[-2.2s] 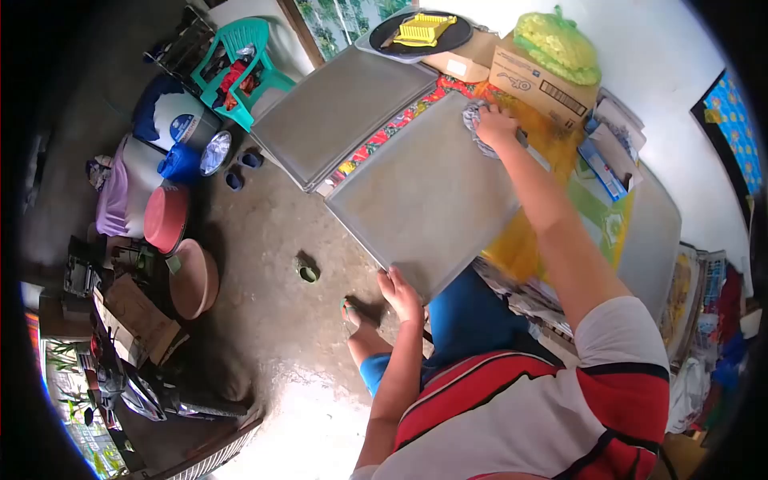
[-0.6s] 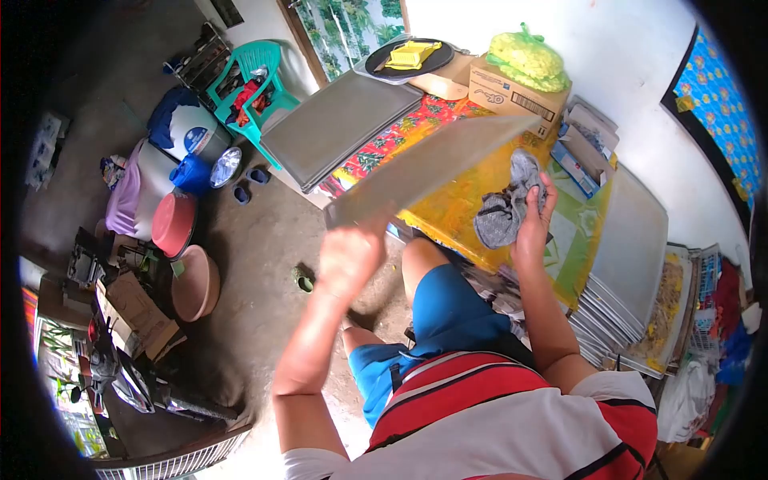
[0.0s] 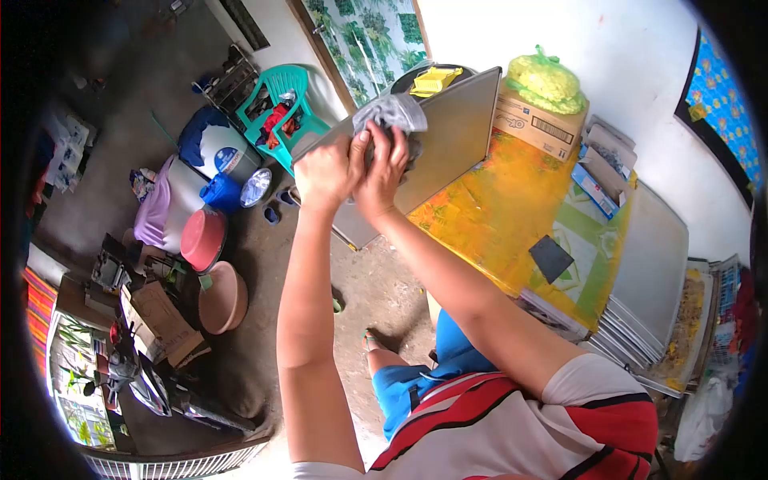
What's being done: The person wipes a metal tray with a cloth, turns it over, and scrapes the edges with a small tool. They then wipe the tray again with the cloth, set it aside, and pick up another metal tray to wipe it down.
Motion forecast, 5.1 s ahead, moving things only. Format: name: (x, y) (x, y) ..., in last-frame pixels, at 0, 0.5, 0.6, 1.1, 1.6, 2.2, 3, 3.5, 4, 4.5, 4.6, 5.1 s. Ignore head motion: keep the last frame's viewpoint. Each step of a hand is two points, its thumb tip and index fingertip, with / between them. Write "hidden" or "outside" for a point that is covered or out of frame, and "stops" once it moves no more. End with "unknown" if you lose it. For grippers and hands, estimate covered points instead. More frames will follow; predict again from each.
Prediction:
rectangular metal tray: (420, 156) (380, 160) (379, 157) (383, 156) (400, 179) (395, 176) (407, 180) (406, 179) (397, 185) (386, 189) (385, 182) (393, 175)
gray cloth: (394, 122) (464, 128) (453, 152) (374, 292) (479, 135) (379, 252) (471, 112) (479, 181) (430, 255) (461, 179) (465, 177) (452, 178)
left hand: (364, 136)/(346, 152) (325, 153)/(311, 170) (322, 152)/(308, 170) (320, 152)/(305, 166) (346, 159)/(328, 177) (327, 164)/(315, 183) (344, 172)/(330, 189) (336, 172)/(325, 187) (330, 172)/(317, 193) (326, 168)/(312, 186) stops
right hand: (357, 150)/(372, 126) (477, 110)/(488, 110) (465, 138)/(475, 141) (368, 262)/(372, 263) (485, 106)/(498, 101) (378, 258)/(369, 241) (471, 87)/(473, 70) (492, 155)/(499, 149) (436, 233)/(444, 226) (475, 155)/(473, 146) (478, 150)/(479, 143) (465, 154)/(469, 139)

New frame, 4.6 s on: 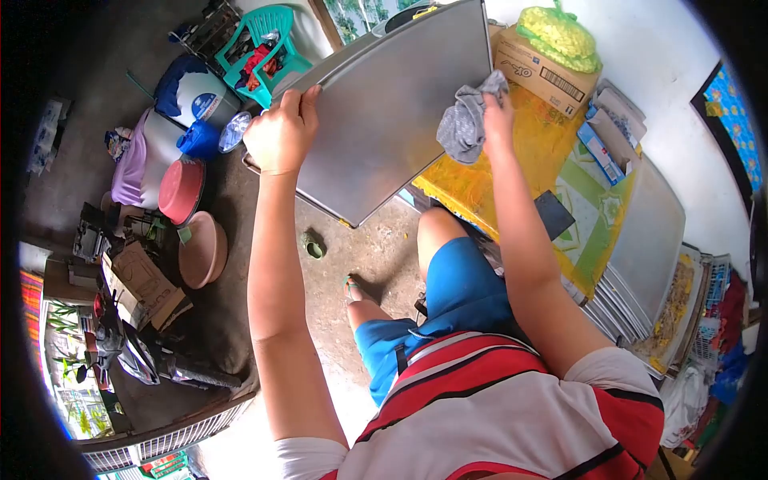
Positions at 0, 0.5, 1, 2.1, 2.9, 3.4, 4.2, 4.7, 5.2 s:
rectangular metal tray: (382, 114) (391, 106) (389, 107) (410, 97) (424, 101) (425, 106) (415, 103) (417, 103) (410, 118)
gray cloth: (468, 118) (459, 115) (477, 112) (437, 185) (420, 93) (487, 54) (502, 90) (429, 181) (468, 136)
left hand: (314, 89)/(295, 111) (311, 92)/(293, 112) (299, 107)/(284, 125) (323, 91)/(305, 111) (356, 68)/(341, 90) (372, 60)/(356, 80) (354, 79)/(334, 99) (358, 69)/(336, 91) (356, 77)/(337, 88)
right hand: (486, 91)/(487, 84) (473, 92)/(478, 77) (487, 65)/(487, 65) (433, 153)/(443, 155) (404, 51)/(414, 43) (449, 67)/(461, 46) (514, 63)/(521, 64) (435, 157)/(435, 156) (494, 93)/(485, 90)

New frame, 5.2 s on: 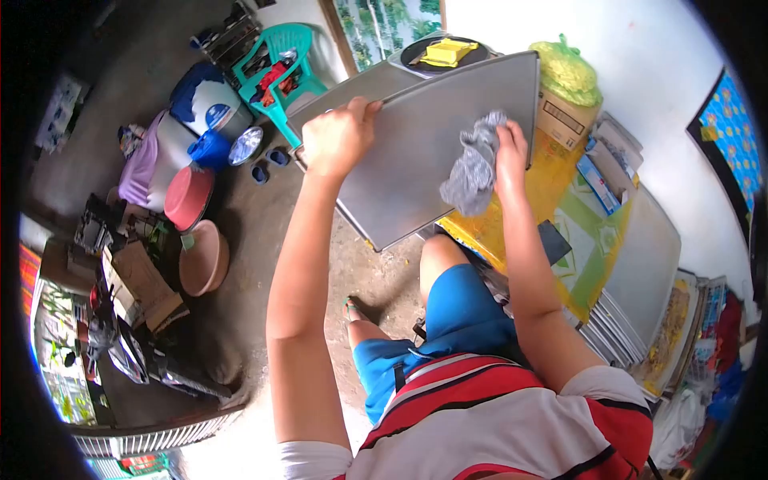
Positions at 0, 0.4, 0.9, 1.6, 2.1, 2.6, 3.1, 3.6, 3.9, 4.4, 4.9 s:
rectangular metal tray: (422, 146) (415, 152) (412, 137) (441, 140) (450, 138) (437, 136) (434, 143) (435, 140) (434, 138) (427, 137) (426, 140)
gray cloth: (474, 166) (510, 118) (453, 134) (374, 250) (508, 213) stops
small dark flat scraper: (553, 242) (553, 242) (553, 242) (553, 242) (553, 242) (543, 248) (388, 219) (357, 205) (355, 206) (368, 218) (382, 229)
left hand: (376, 105)/(359, 114) (366, 111)/(338, 129) (376, 98)/(359, 98) (394, 127)/(371, 102) (396, 116)/(380, 89) (379, 113)/(361, 86) (385, 112)/(367, 88) (390, 114)/(371, 88) (384, 115)/(362, 92) (374, 118)/(353, 96) (377, 119)/(356, 98)
right hand: (499, 126)/(491, 123) (526, 81)/(534, 80) (457, 118)/(463, 109) (376, 247)/(363, 233) (517, 182)/(525, 164) (543, 248)/(561, 235) (407, 210)/(412, 199) (372, 202)/(372, 197) (375, 205)/(373, 200) (383, 215)/(385, 212) (388, 237)/(392, 233)

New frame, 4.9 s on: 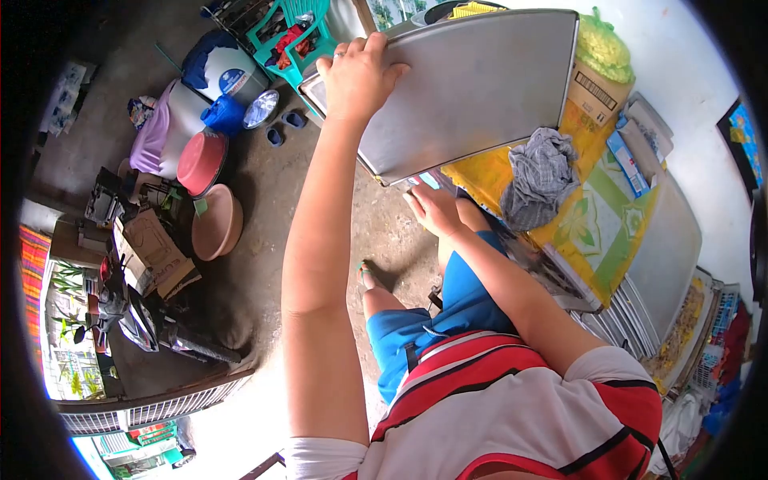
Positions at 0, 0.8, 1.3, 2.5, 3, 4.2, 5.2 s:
rectangular metal tray: (456, 94) (467, 93) (481, 95) stops
small dark flat scraper: (404, 186) (392, 167) (390, 159) (388, 165) (395, 174) (396, 182) (389, 171)
left hand: (403, 69)/(379, 46) (426, 61)/(403, 32) (428, 66)/(409, 36) stops
right hand: (409, 197)/(413, 193) (404, 168)/(397, 159) (400, 164)/(390, 155) (392, 175)/(384, 163) (400, 184)/(401, 174) (389, 193)/(389, 190) (395, 174)/(385, 166)

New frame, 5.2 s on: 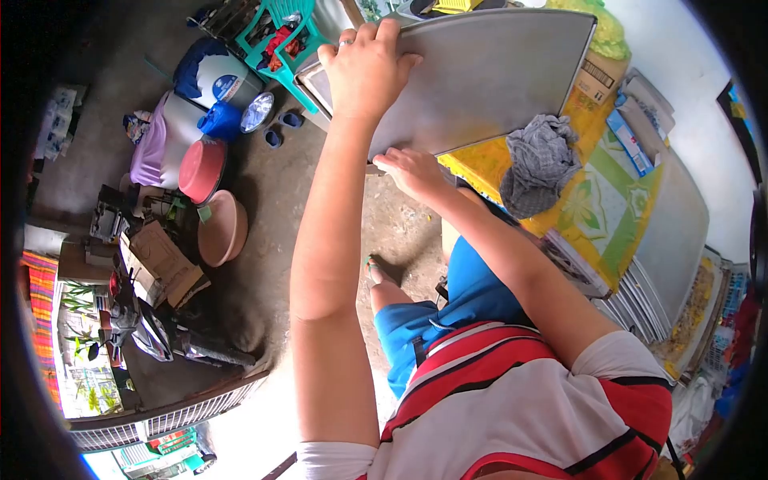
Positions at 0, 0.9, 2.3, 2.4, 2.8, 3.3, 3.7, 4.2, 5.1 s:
rectangular metal tray: (466, 84) (468, 85) (469, 88) (470, 88) (474, 88) (467, 85) (467, 74) (468, 70) (437, 64)
gray cloth: (539, 163) (539, 163) (539, 163) (539, 163) (539, 163) (539, 163) (539, 163) (549, 159) (514, 36)
small dark flat scraper: (376, 168) (372, 201) (385, 185) (388, 195) (382, 167) (418, 189) (560, 157) (589, 179) (589, 179)
left hand: (413, 57)/(388, 30) (417, 60)/(390, 32) (417, 62)/(390, 36) (416, 61)/(392, 36) (422, 64)/(393, 37) (411, 63)/(384, 36) (400, 56)/(370, 34) (398, 53)/(366, 29) (395, 60)/(360, 38)
right hand: (389, 168)/(378, 161) (378, 208)/(382, 202) (396, 213)/(391, 210) (396, 226)/(393, 224) (389, 169)/(395, 162) (424, 187)/(432, 185) (574, 159)/(573, 159) (559, 155)/(588, 137) (508, 2)/outside

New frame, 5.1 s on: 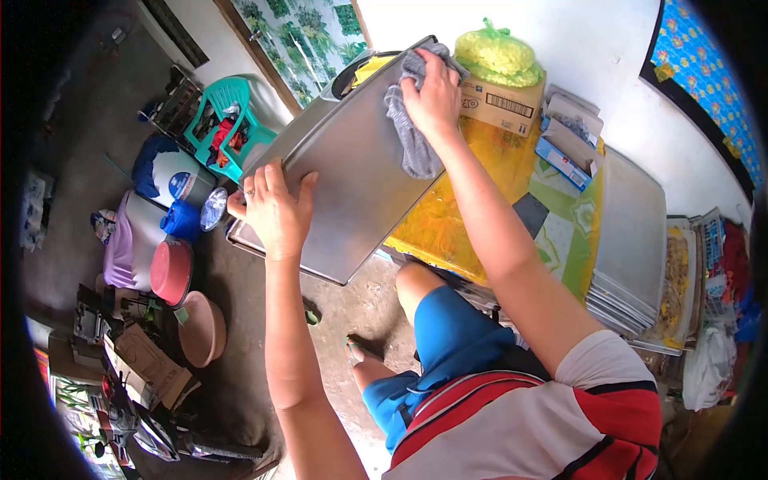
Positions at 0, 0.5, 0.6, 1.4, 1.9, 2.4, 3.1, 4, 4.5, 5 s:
rectangular metal tray: (350, 168) (363, 170) (364, 171) (359, 185) (344, 180) (347, 169) (352, 173) (330, 187) (331, 196) (339, 193)
gray cloth: (414, 118) (439, 184) (440, 185) (349, 351) (399, 194) (398, 182) (273, 275) (262, 293) (369, 316) (307, 273)
left hand: (313, 174)/(278, 160) (315, 168)/(282, 154) (314, 168)/(281, 156) (319, 167)/(287, 160) (292, 188)/(258, 183) (293, 178)/(259, 173) (303, 180)/(270, 175) (289, 176)/(277, 160) (287, 185)/(270, 170) (302, 156)/(287, 166)
right hand: (406, 78)/(421, 54) (450, 146)/(463, 144) (449, 144)/(463, 144) (323, 331)/(334, 305) (421, 174)/(431, 148) (358, 183)/(394, 160) (292, 278)/(268, 269) (284, 300)/(263, 287) (375, 319)/(362, 312) (302, 283)/(302, 248)

